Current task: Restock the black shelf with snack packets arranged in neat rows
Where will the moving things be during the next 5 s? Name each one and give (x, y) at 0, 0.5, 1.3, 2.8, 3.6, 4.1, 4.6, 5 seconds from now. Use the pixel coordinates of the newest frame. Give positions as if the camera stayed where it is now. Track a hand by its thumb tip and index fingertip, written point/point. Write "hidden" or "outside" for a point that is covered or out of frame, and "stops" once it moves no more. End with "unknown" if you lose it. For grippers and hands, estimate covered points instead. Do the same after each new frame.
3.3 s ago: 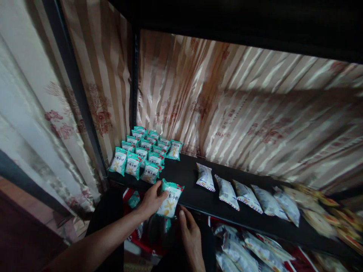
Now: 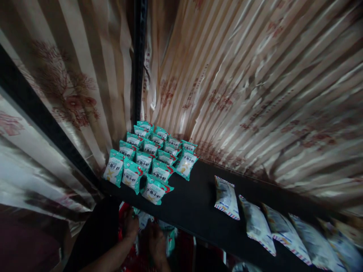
teal and white snack packet: (143, 220) (145, 224) (180, 260) (182, 174) (182, 170) stops
teal and white snack packet: hidden hidden hidden hidden (163, 237) (161, 234) (158, 251) (154, 261)
left hand: (137, 212)/(138, 207) (140, 235)/(140, 222) outside/(158, 242) (180, 201)/(179, 183) (151, 263)/(158, 265) (154, 260)/(153, 261) (152, 251)/(152, 242) outside/(151, 250)
right hand: (152, 226)/(148, 225) (148, 237)/(152, 219) outside/(193, 254) (186, 182)/(189, 176) (167, 244)/(165, 247) (166, 246)/(171, 242) (162, 256)/(164, 249) outside/(160, 263)

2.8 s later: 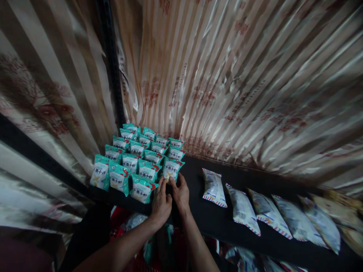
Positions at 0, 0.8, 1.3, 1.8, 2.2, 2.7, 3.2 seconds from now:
teal and white snack packet: hidden (156, 236) (155, 234) (151, 252) (143, 268) outside (168, 256)
left hand: (168, 196)/(167, 179) (144, 260)/(151, 261) (149, 257)/(148, 259) (145, 248)/(145, 240) (139, 271)/(141, 247) outside/(145, 266) outside/(150, 269)
right hand: (173, 177)/(176, 171) (159, 239)/(158, 242) (161, 242)/(166, 238) (153, 252)/(156, 244) outside/(149, 258) outside outside/(175, 248)

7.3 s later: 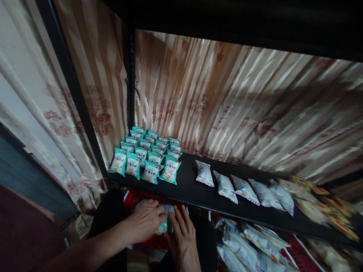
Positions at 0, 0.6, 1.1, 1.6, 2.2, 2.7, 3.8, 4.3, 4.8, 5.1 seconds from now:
teal and white snack packet: (164, 221) (179, 189) (169, 175) (168, 175) (168, 173) (167, 176) stops
left hand: (160, 226)/(166, 220) (158, 202)/(167, 195) (147, 189)/(151, 178) (146, 187)/(150, 176) (146, 187)/(152, 176) (146, 189)/(152, 179) (147, 186)/(153, 177) (145, 188)/(153, 179) (137, 189)/(141, 177) (127, 181)/(134, 171)
right hand: (168, 230)/(168, 212) (178, 199)/(179, 196) (170, 182)/(176, 177) (166, 183)/(174, 178) (167, 175)/(174, 168) (186, 173)/(181, 166) unknown

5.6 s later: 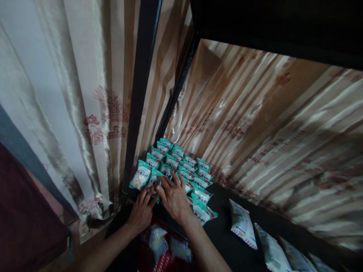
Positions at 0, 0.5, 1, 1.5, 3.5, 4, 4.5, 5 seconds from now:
right hand: (158, 187)/(157, 178) (168, 168)/(166, 167) (170, 160)/(168, 159) (173, 158)/(172, 157) (189, 160)/(191, 158) (191, 162)/(189, 157) (186, 166)/(187, 164) (183, 162)/(184, 160)

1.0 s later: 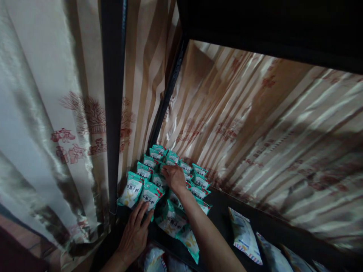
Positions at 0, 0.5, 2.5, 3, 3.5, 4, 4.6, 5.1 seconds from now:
left hand: (141, 222)/(154, 210) (141, 221)/(154, 208) (144, 220)/(156, 209) (144, 220)/(155, 210) (143, 220)/(154, 209) (144, 221)/(154, 210) (145, 223)/(155, 211) (146, 229)/(158, 218)
right hand: (164, 170)/(162, 169) (167, 166)/(166, 165) (184, 167)/(186, 164) (187, 168)/(184, 163) (182, 173)/(183, 171) (179, 170)/(179, 167) (179, 180)/(177, 180) (179, 195)/(177, 189)

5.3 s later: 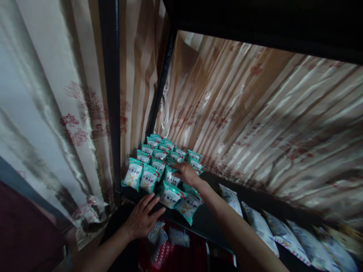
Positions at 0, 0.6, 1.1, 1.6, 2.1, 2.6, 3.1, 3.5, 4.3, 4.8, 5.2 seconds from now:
left hand: (154, 217)/(164, 209) (156, 214)/(166, 205) (157, 217)/(167, 208) (165, 229)/(177, 223) (164, 225)/(178, 219) (165, 222)/(176, 215) (169, 223)/(176, 214) (171, 221)/(176, 215) (171, 219)/(177, 214) (170, 224)/(175, 213) (163, 228)/(172, 217)
right hand: (174, 175)/(171, 170) (176, 171)/(176, 163) (191, 216)/(196, 207) (192, 218)/(195, 208) (204, 207)/(195, 197) (209, 195)/(198, 187) unknown

